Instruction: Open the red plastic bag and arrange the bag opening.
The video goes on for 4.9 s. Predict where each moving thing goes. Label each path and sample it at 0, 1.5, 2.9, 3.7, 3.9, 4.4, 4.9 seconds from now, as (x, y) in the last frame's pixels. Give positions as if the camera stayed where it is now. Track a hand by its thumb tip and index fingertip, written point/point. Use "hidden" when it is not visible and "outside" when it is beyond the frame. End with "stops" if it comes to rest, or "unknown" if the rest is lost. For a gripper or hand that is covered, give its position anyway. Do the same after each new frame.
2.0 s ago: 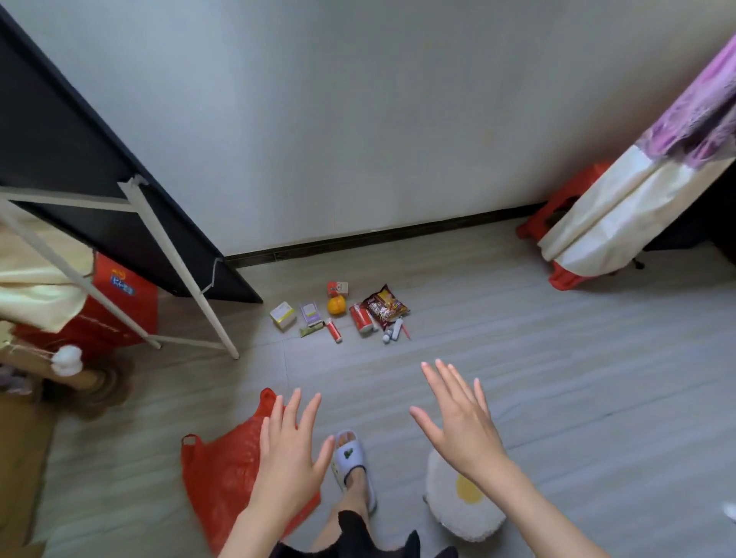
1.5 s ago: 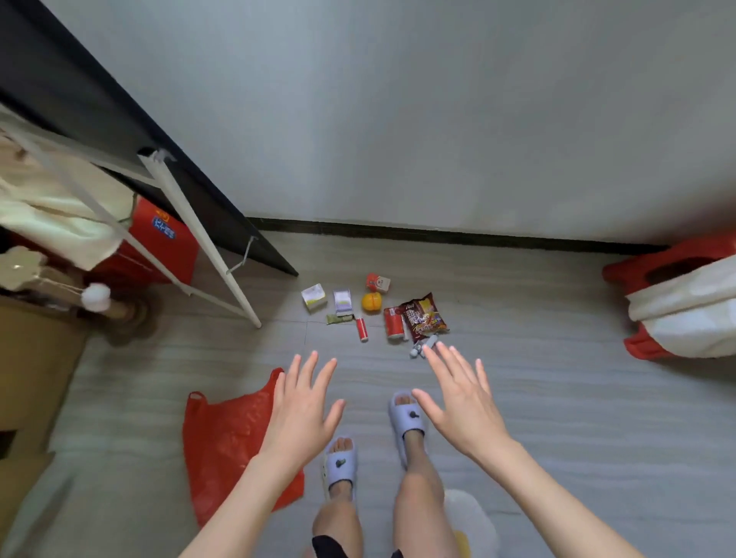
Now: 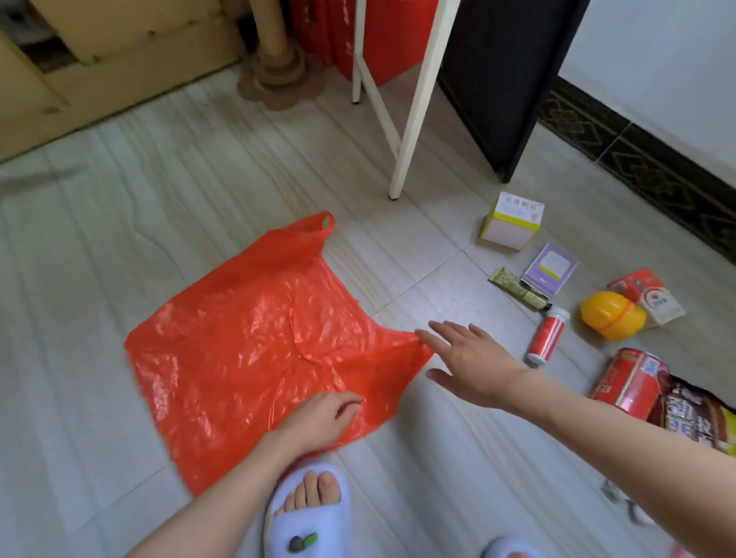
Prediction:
red plastic bag: (267, 351) outside (509, 507) hidden hidden hidden hidden
left hand: (357, 401)/(365, 392) (571, 181)/(691, 244) (543, 143)/(628, 141) unknown
right hand: (425, 365)/(416, 321) outside unknown

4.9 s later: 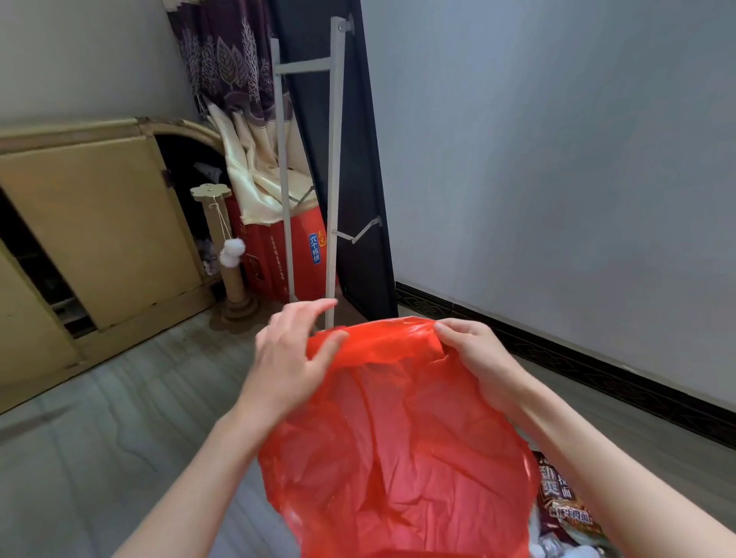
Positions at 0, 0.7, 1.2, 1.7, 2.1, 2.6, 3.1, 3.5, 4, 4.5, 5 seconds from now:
red plastic bag: (397, 443) (389, 434) (390, 414) (398, 403) (405, 432) (355, 433) (369, 406) (385, 433) (363, 447) (402, 449) (371, 429)
left hand: (346, 329)/(339, 302) (332, 319)/(337, 324) (338, 329)/(352, 347) (297, 322)/(305, 339) (405, 373)/(406, 320) (336, 334)/(334, 342) (341, 327)/(352, 341) (394, 381)/(389, 333) (346, 342)/(359, 354) (433, 376)/(429, 320) (332, 325)/(336, 325)
right hand: (429, 325)/(417, 334) (374, 372)/(402, 318) (400, 357)/(418, 302) (428, 323)/(414, 325) (408, 323)/(401, 327) (399, 349)/(400, 329) (425, 370)/(410, 325) (422, 363)/(417, 355) (413, 360)/(401, 360) (426, 332)/(415, 336) (392, 365)/(413, 310)

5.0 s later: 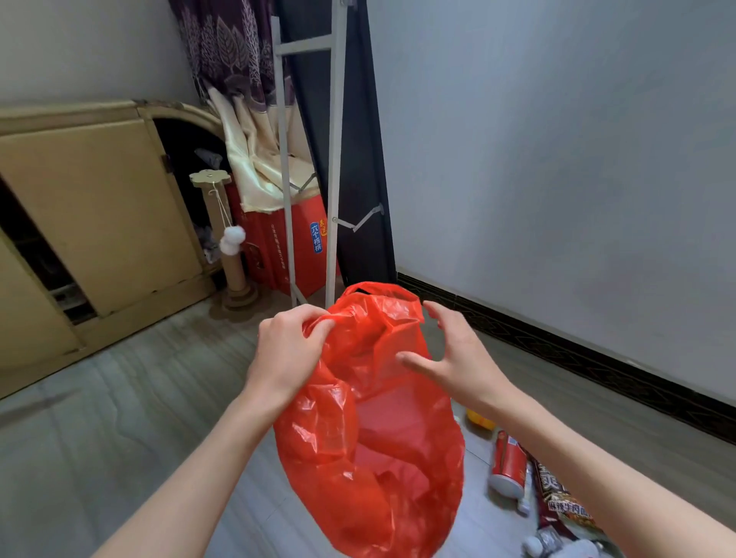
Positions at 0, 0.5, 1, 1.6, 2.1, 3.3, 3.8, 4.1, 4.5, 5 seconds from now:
red plastic bag: (368, 420) (384, 431) (397, 445) (379, 450) (365, 451) (373, 454) (369, 458) (364, 469) (368, 473) (358, 457)
left hand: (329, 314)/(334, 313) (264, 337)/(273, 341) (378, 405)/(377, 336) (340, 345)/(352, 347) (328, 335)/(336, 325) (368, 463)/(367, 455) (357, 482)/(349, 492) (361, 499)/(357, 499) (352, 511)/(326, 514) (374, 496)/(366, 464)
right hand: (390, 355)/(414, 300) (441, 335)/(432, 320) (416, 346)/(415, 356) (406, 344)/(412, 321) (408, 366)/(409, 376) (405, 485)/(394, 455) (386, 468)/(404, 476) (378, 479)/(373, 452) (400, 505)/(388, 471) (390, 457)/(362, 419)

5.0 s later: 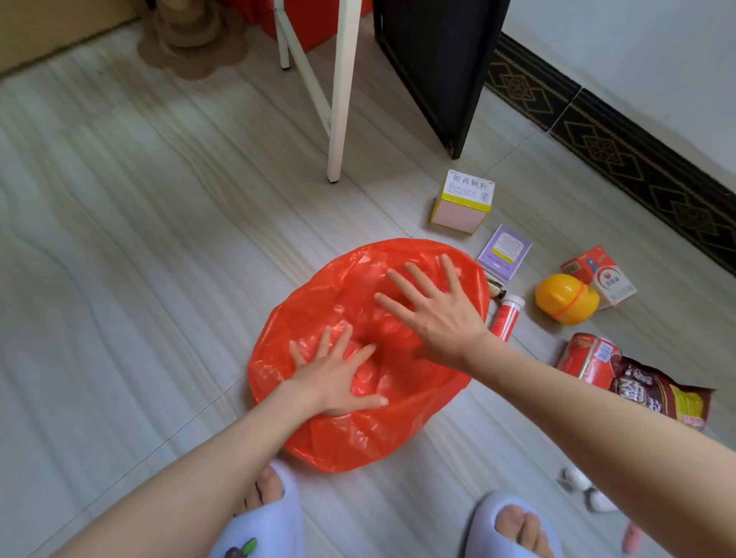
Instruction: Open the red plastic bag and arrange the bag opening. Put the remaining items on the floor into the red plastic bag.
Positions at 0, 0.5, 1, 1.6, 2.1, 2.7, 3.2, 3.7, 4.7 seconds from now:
red can: (588, 364) (588, 364) (588, 364) (588, 364) (580, 373) (602, 360) (422, 320) (362, 342) hidden
red tube with white cap: (506, 319) (506, 319) (506, 319) (506, 319) (519, 309) (545, 313) (345, 319) (330, 340) hidden
left hand: (381, 399)/(374, 345) (365, 362)/(369, 326) (351, 396)/(369, 338) (499, 448)/(511, 398) (512, 334)/(535, 300) (543, 324)/(544, 296) (335, 350)/(339, 313) (319, 359)/(326, 337) (474, 285)/(494, 276)
right hand: (413, 350)/(378, 290) (399, 350)/(399, 337) (409, 394)/(378, 358) (594, 464)/(585, 412) (582, 364)/(623, 351) (601, 351)/(650, 343) (406, 329)/(449, 260) (346, 341)/(384, 312) (557, 307)/(575, 272)

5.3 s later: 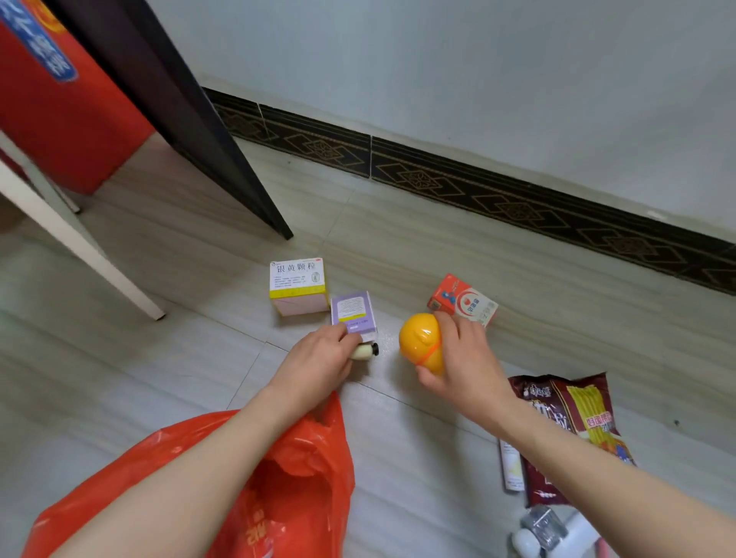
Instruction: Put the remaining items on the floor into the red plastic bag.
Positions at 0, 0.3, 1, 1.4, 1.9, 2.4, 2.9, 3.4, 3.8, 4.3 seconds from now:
orange plastic capsule: (424, 342) (386, 341) (247, 486) (286, 503) (291, 517) stops
green hand cream tube: (354, 351) (305, 340) outside outside outside stops
small purple box: (353, 315) (324, 341) (65, 549) (157, 546) (163, 554) stops
white and yellow medicine box: (299, 285) (299, 285) (299, 285) (299, 285) (299, 285) (307, 285) (278, 327) (135, 555) (152, 456) (184, 428)
small red and white carton: (463, 301) (463, 301) (463, 301) (463, 301) (463, 301) (451, 303) (388, 347) (232, 526) (238, 450) (254, 426)
left hand: (345, 360)/(347, 355) (291, 359)/(303, 327) outside outside (246, 440)/(249, 390) (300, 301)/(302, 257) (272, 332)/(262, 290) outside/(82, 537) (154, 495)/(124, 464) (171, 465)/(149, 423)
right hand: (420, 368)/(436, 316) (364, 384)/(397, 308) (219, 544)/(250, 466) (262, 524)/(285, 480) (411, 381)/(422, 344) (446, 311)/(471, 289) (381, 360)/(397, 338) outside/(249, 491) (211, 470)/(254, 434) (276, 466)/(273, 444)

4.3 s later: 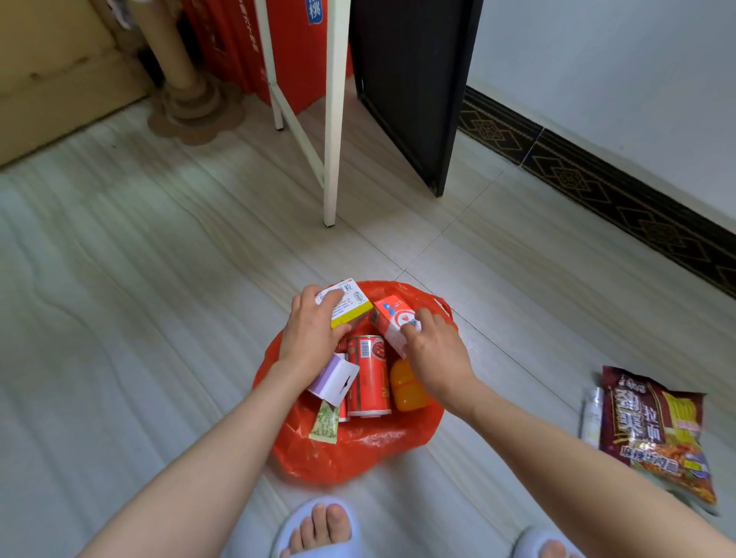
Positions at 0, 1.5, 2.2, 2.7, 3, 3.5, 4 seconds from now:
white and yellow medicine box: (345, 305) (321, 316) stops
instant noodle packet: (655, 435) (637, 426) (581, 340) (383, 346) stops
slim white spray bottle: (592, 416) (592, 414) (467, 337) (328, 343) (334, 342) (331, 351) (331, 351)
left hand: (351, 320)/(339, 288) (605, 430)/(582, 413) (465, 357)/(465, 348) (328, 362)/(321, 354) (359, 387)/(335, 344) (477, 421)/(469, 381) (603, 502)/(579, 464)
right hand: (418, 350)/(415, 336) (654, 433)/(671, 441) (604, 349)/(623, 333) (417, 340)/(411, 346) (428, 355)/(423, 337) (615, 462)/(615, 435) (650, 506)/(665, 513)

